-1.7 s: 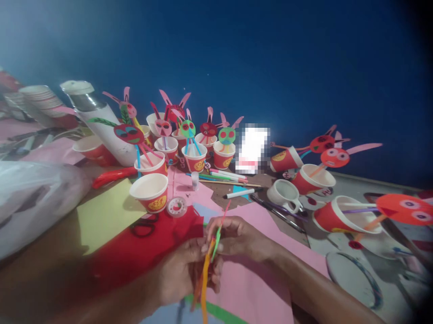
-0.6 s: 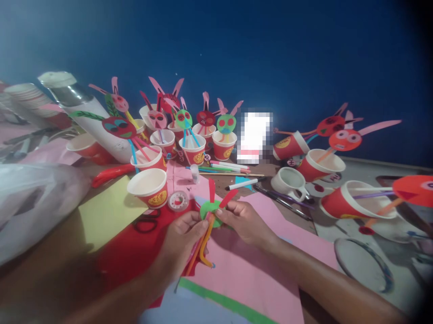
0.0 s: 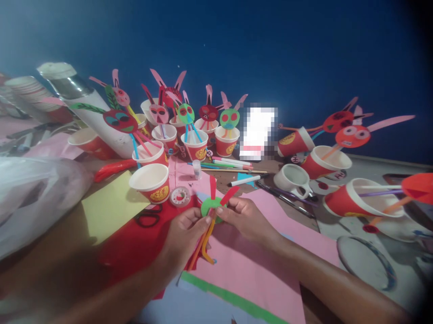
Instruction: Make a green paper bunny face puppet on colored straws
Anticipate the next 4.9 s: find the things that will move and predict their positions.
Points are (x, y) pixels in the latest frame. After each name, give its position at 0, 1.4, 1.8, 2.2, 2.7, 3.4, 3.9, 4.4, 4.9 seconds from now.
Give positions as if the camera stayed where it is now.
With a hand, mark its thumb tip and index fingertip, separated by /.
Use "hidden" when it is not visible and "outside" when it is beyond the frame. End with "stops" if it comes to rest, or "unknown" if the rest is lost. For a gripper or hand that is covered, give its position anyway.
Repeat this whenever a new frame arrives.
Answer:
green paper bunny on colored straws: (212, 212) (220, 216) stops
roll of clear tape: (180, 196) (180, 196) (180, 196) (180, 196) (180, 196) (182, 196) (182, 198) (204, 212) (206, 219)
left hand: (212, 216)/(208, 222) (207, 235)/(219, 233) (202, 229)/(212, 229) (197, 227)/(206, 229) (170, 210)/(175, 193) (171, 207)/(183, 195) (179, 206)/(184, 200) (203, 220)/(201, 225) (207, 226)/(203, 229)
right hand: (217, 209)/(214, 213) (227, 208)/(230, 217) (241, 197)/(243, 205) (223, 217)/(222, 220) (223, 214)/(223, 220) (237, 196)/(235, 206) (233, 205)/(232, 216) (213, 231)/(217, 215) (220, 219)/(221, 226)

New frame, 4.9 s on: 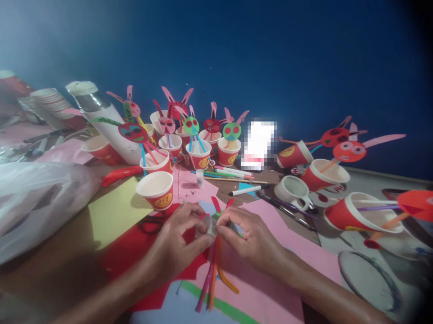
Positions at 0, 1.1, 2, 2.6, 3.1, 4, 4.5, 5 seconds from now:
roll of clear tape: (208, 227) (199, 242) (191, 227) (196, 225) (191, 229) (198, 232) (180, 213) (177, 216)
left hand: (209, 234)/(205, 237) (211, 248)/(198, 248) (199, 234)/(190, 214) (192, 240)/(197, 215) (191, 232)/(200, 233) (192, 219)/(194, 222) (169, 204)/(172, 208) (162, 207)/(163, 210)
right hand: (221, 228)/(223, 235) (226, 228)/(229, 238) (218, 232)/(217, 239) (210, 232)/(209, 236) (203, 228)/(203, 230) (209, 217)/(202, 197) (240, 213)/(232, 214) (224, 215)/(222, 223)

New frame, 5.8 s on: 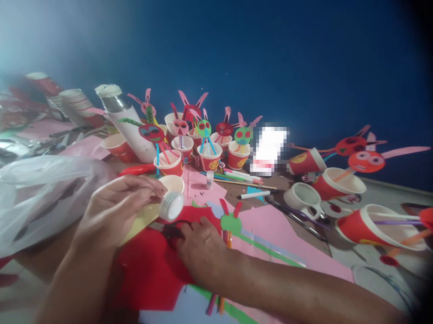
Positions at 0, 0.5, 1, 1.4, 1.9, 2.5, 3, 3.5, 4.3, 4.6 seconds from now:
roll of clear tape: (172, 206) (175, 213) (183, 211) (188, 210) (190, 210) (197, 216) (203, 239) (203, 244) (197, 250) (194, 253)
black-handled scissors: (167, 230) (166, 234) (180, 269) (179, 268) (228, 286) (243, 223) (239, 233) (238, 238) (238, 245) (235, 245)
left hand: (153, 191)/(152, 190) (160, 194)/(159, 194) (168, 195)/(169, 193) (178, 197)/(177, 199) (181, 196)/(182, 198) (196, 195)/(195, 196) (203, 203)/(202, 207) (207, 204)/(206, 208) (207, 212)/(211, 214) (207, 212)/(205, 216)
right hand: (185, 248)/(183, 246) (185, 246)/(183, 243) (194, 279)/(191, 267) (201, 280)/(193, 279) (260, 274)/(234, 277) (267, 237)/(250, 214) (266, 242)/(245, 225) (262, 245)/(243, 237) (262, 252)/(252, 254) (259, 254)/(250, 255)

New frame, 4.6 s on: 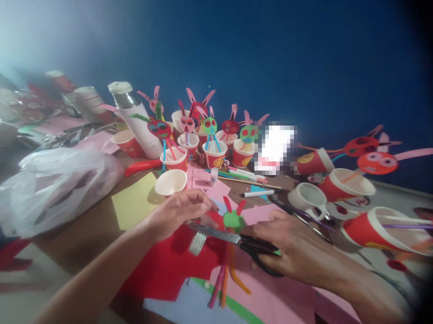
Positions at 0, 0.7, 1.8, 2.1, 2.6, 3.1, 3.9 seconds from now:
roll of clear tape: (198, 243) (170, 230) (169, 215) stops
black-handled scissors: (237, 238) (293, 226) (305, 230) stops
cut piece of clear tape: hidden (183, 211) (235, 240) (234, 238) (235, 241) (234, 239) (239, 236)
left hand: (210, 205)/(209, 209) (180, 207)/(182, 214) (234, 242)/(237, 255) (228, 245)/(237, 254) (226, 243)/(237, 248) (234, 229)/(232, 241) (237, 231)/(238, 241)
right hand: (261, 249)/(251, 249) (316, 240)/(294, 221) (248, 231)/(240, 237) (244, 236)/(240, 242) (247, 242)/(244, 248) (248, 237)/(249, 244) (248, 230)/(249, 234)

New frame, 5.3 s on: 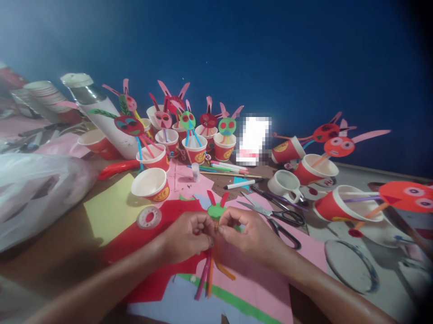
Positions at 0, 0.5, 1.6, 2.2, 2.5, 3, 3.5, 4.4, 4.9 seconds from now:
cut piece of clear tape: (216, 227) (217, 212) (218, 211) (216, 212) (222, 209) (219, 210) (219, 210) (235, 191) (230, 201)
left hand: (208, 244)/(213, 239) (205, 222)/(212, 215) (207, 217)/(212, 218) (210, 217)/(215, 209) (210, 226)/(215, 226) (221, 258)/(223, 237) (227, 262)/(222, 232) (228, 264)/(226, 228) (225, 262)/(225, 230)
right hand: (224, 228)/(225, 233) (227, 214)/(227, 218) (221, 214)/(221, 210) (222, 215)/(227, 223) (226, 205)/(228, 210) (227, 202)/(224, 206) (227, 205)/(225, 212) (241, 189)/(237, 193) (236, 195)/(234, 200)

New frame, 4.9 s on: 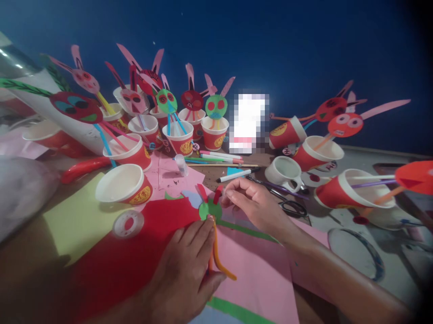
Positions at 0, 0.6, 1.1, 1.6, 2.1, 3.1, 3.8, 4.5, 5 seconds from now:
cut piece of clear tape: (223, 199) (217, 206) (212, 213) (209, 215) (212, 210) (206, 218) (208, 215) (211, 214) (206, 219)
left hand: (220, 271)/(219, 231) (216, 262)/(217, 232) (213, 255)/(217, 232) (212, 257)/(217, 233) (216, 256)/(217, 231) (212, 261)/(216, 241) (213, 257)/(213, 232) (218, 262)/(217, 236) (218, 263)/(217, 239)
right hand: (229, 192)/(227, 198) (225, 198)/(223, 205) (219, 204)/(219, 213) (219, 202)/(218, 211) (217, 201)/(221, 207) (213, 216)/(211, 222) (213, 202)/(216, 212) (215, 207)/(221, 217) (211, 217)/(215, 226)

